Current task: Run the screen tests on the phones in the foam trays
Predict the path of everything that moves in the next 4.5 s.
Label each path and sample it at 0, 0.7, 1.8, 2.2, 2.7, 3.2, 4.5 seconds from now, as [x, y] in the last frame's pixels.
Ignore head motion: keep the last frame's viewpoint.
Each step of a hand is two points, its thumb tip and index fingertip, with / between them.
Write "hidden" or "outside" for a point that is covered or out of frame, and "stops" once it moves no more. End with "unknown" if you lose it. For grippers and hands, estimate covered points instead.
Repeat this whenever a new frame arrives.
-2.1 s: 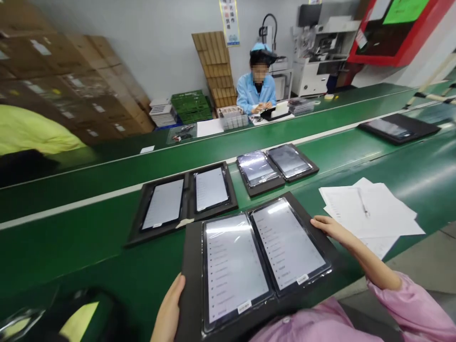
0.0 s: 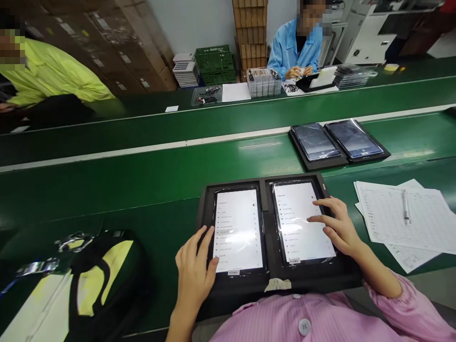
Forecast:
left hand: [219, 256]/[215, 230] [220, 244]/[210, 219] [208, 235]/[208, 212] [211, 227]/[213, 209] [200, 257]/[203, 217] [218, 266]/[222, 235] [232, 235]/[236, 226]
right hand: [320, 228]/[304, 222] [303, 227]/[292, 211] [291, 224]/[285, 208] [296, 234]/[292, 226] [303, 241]/[291, 228] [312, 236]/[298, 223] [304, 196]/[305, 201]

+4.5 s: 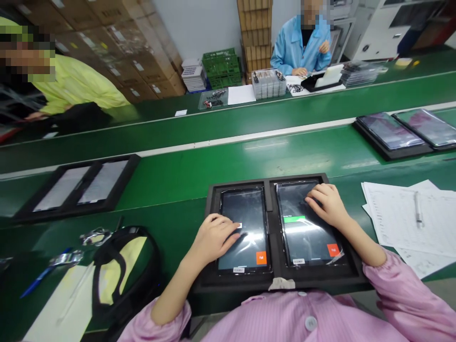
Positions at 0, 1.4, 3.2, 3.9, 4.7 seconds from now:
left hand: [236, 234]/[240, 226] [249, 199]/[251, 196] unknown
right hand: [308, 197]/[309, 202] [315, 185]/[307, 191] [297, 194]/[311, 184] [332, 207]/[322, 201] [333, 207]/[321, 199]

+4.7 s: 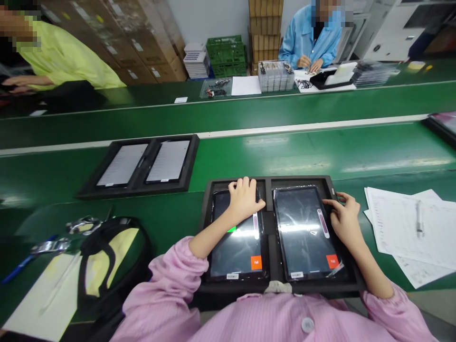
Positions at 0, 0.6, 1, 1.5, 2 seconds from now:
left hand: [259, 198]/[254, 187] [247, 226]/[257, 186] [216, 210]/[227, 188] [240, 209]/[242, 190] [261, 208]/[259, 195]
right hand: [334, 210]/[322, 201] [323, 222]/[312, 228] [324, 232]/[309, 229] [319, 209]/[309, 204] [329, 206]/[319, 194]

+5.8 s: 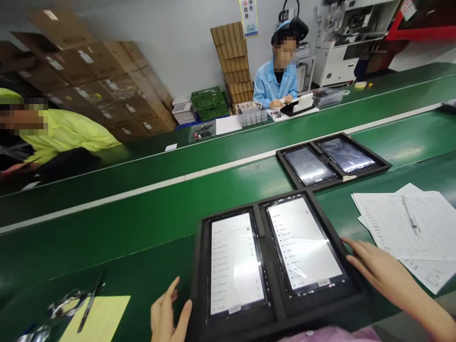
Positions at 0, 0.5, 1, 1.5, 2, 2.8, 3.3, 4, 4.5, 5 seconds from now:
left hand: [189, 301]/[182, 280] [228, 295]/[221, 263] [210, 302]/[202, 267] [220, 289]/[214, 262] [225, 283]/[217, 260] [252, 232]/[245, 230] [242, 227]/[243, 220] [248, 209]/[249, 214] [237, 218]/[240, 213] [240, 224]/[247, 210]
right hand: [345, 257]/[338, 241] [311, 260]/[297, 245] [308, 267]/[295, 249] [311, 249]/[301, 235] [303, 258]/[294, 237] [296, 209]/[293, 208] [309, 199]/[300, 202] [301, 194]/[304, 200] [289, 207]/[297, 194] [289, 214]/[296, 195]

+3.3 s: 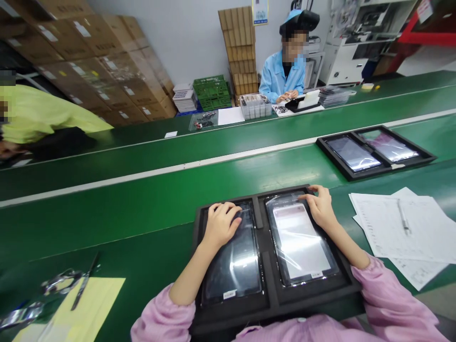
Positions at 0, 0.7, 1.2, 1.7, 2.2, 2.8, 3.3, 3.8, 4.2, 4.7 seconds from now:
left hand: [241, 218]/[241, 212] [247, 202]/[247, 206] [235, 210]/[239, 205] [238, 216]/[246, 203] [247, 206]/[245, 207] [248, 221]/[249, 209] [248, 217]/[249, 204] [237, 251]/[248, 205] [239, 249]/[247, 205] [249, 222]/[250, 217]
right hand: [308, 195]/[298, 199] [300, 190]/[303, 196] [287, 202]/[296, 190] [287, 209]/[295, 192] [308, 201]/[304, 199] [320, 216]/[310, 211] [319, 215]/[309, 208] [308, 229]/[307, 235] [310, 228]/[301, 235] [320, 218]/[307, 206]

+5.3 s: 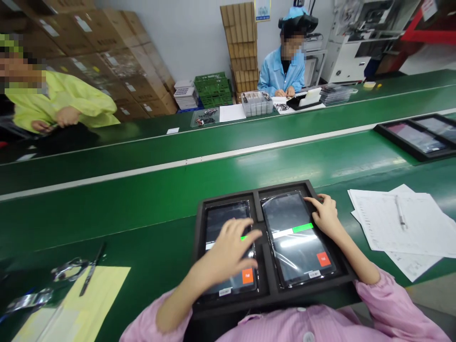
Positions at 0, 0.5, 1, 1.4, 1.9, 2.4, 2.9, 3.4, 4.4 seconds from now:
deep black foam tray with two tablets: [262, 243] [262, 243] [257, 173] [264, 171] stops
left hand: [257, 260]/[260, 234] [267, 287]/[278, 282] [258, 186]/[256, 178] [261, 214]/[258, 203] [260, 208]/[261, 201] [248, 225]/[251, 207] [219, 282]/[231, 269] [230, 279]/[242, 262] [212, 253]/[214, 247]
right hand: [316, 211]/[304, 198] [325, 204]/[322, 189] [322, 206]/[321, 195] [305, 214]/[306, 208] [304, 215]/[306, 208] [310, 218]/[308, 209] [307, 250]/[299, 246] [308, 218]/[302, 207] [289, 250]/[283, 249]

